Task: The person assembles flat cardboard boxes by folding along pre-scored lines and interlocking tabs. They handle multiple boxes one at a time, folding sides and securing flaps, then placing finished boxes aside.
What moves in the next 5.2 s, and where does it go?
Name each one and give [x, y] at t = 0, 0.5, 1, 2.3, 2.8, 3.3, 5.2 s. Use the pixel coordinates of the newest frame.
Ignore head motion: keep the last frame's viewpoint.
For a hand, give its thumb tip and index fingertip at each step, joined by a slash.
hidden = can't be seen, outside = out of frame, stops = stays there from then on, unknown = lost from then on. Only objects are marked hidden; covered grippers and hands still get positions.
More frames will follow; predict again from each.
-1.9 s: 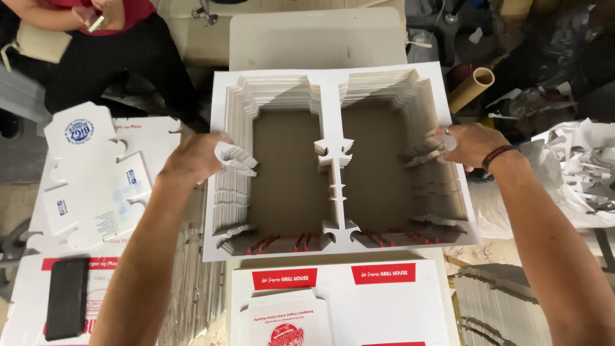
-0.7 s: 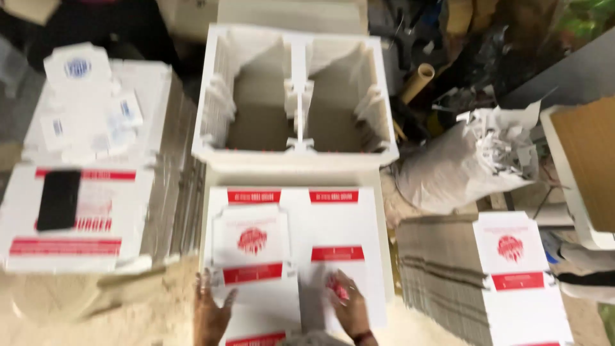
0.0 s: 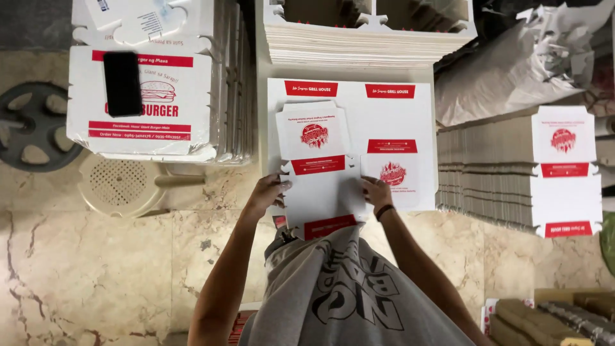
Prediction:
bundle of die-cut red and white box blanks: [319, 166] [363, 171] [490, 176] [556, 167] [571, 162] stops
left hand: [290, 183]/[283, 175] [344, 185]/[337, 170] [488, 179]/[482, 162] [553, 179]/[548, 183] outside unknown
right hand: [362, 182]/[363, 175] [410, 202]/[416, 192] [554, 226]/[566, 216] [590, 189]/[596, 189] outside [575, 210]/[592, 205] [447, 170]/[452, 158]

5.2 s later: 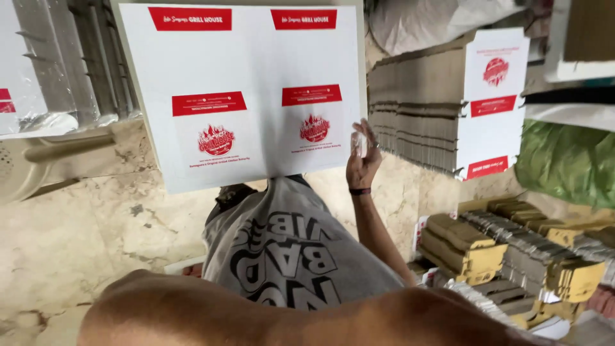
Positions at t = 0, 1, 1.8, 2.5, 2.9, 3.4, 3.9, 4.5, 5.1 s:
bundle of large printed Grill House sheets: [255, 94] [257, 101] [258, 100] [258, 101] [262, 95] [260, 132] [264, 117] [264, 124] [257, 133]
left hand: outside [177, 170]/[156, 160] [177, 169]/[152, 156] [179, 171]/[157, 160] [167, 175]/[152, 165] [171, 214]/[169, 205] outside/[3, 135] [110, 212]/[105, 188] [313, 188]/[318, 142]
right hand: [360, 137]/[365, 122] [347, 147]/[354, 149] [351, 147]/[356, 149] [357, 145]/[357, 141] [360, 145]/[357, 143] [348, 180]/[346, 178] [511, 83]/[495, 88] [389, 183]/[399, 169] [336, 182]/[329, 202]

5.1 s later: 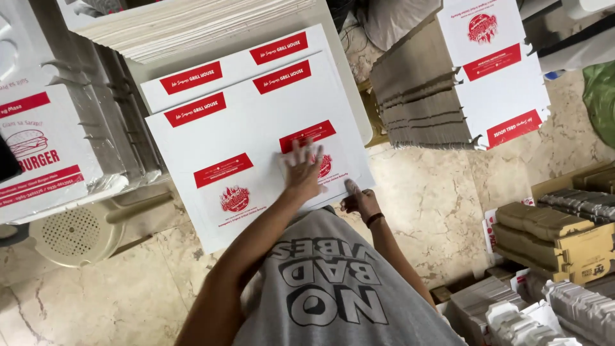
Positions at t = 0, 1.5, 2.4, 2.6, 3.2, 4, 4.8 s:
bundle of large printed Grill House sheets: [263, 152] [265, 151] [265, 147] [265, 148] [266, 146] [265, 153] [274, 145]
left hand: [325, 190]/[319, 146] [331, 125]/[318, 90] [325, 124]/[326, 96] [325, 121]/[328, 96] [284, 155]/[284, 138] [257, 203]/[249, 166] [248, 221]/[238, 178]
right hand: [349, 180]/[348, 202] [353, 122]/[347, 140] [335, 106]/[344, 119] [330, 91]/[338, 108] [401, 154]/[385, 164] [284, 207]/[286, 203] [256, 236]/[258, 239]

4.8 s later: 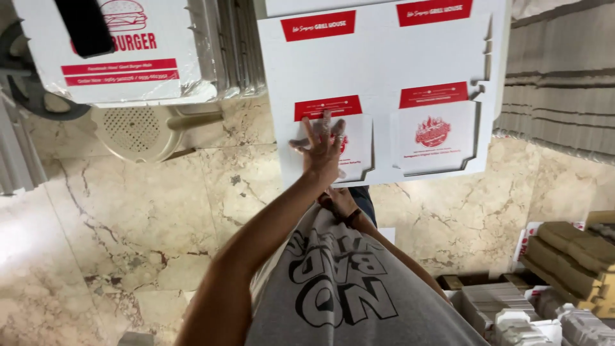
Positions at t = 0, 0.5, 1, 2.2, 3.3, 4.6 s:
bundle of large printed Grill House sheets: [382, 94] [380, 96] [385, 100] [366, 100] [381, 95] [387, 96]
left hand: [337, 173]/[342, 124] [325, 147]/[304, 114] [289, 146]/[303, 159] [271, 114]/[294, 131] [286, 132]/[298, 137] [359, 106]/[338, 66]
right hand: [325, 186]/[322, 189] [318, 185]/[314, 196] [317, 150]/[329, 158] [271, 122]/[300, 135] [341, 113]/[352, 127] [388, 110]/[373, 132]

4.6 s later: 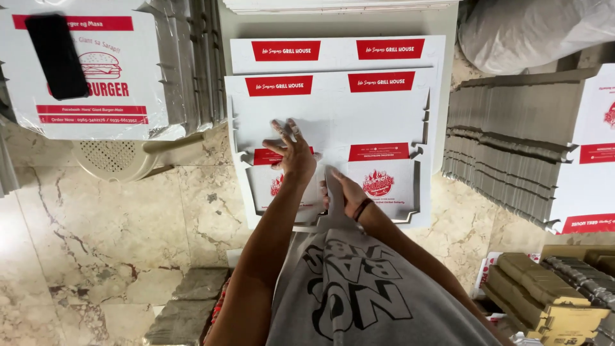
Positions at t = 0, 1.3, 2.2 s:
left hand: [307, 158]/[289, 123] [324, 162]/[341, 177] [324, 152]/[343, 162]
right hand: [332, 165]/[319, 183] [338, 162]/[358, 173] [343, 153]/[351, 163]

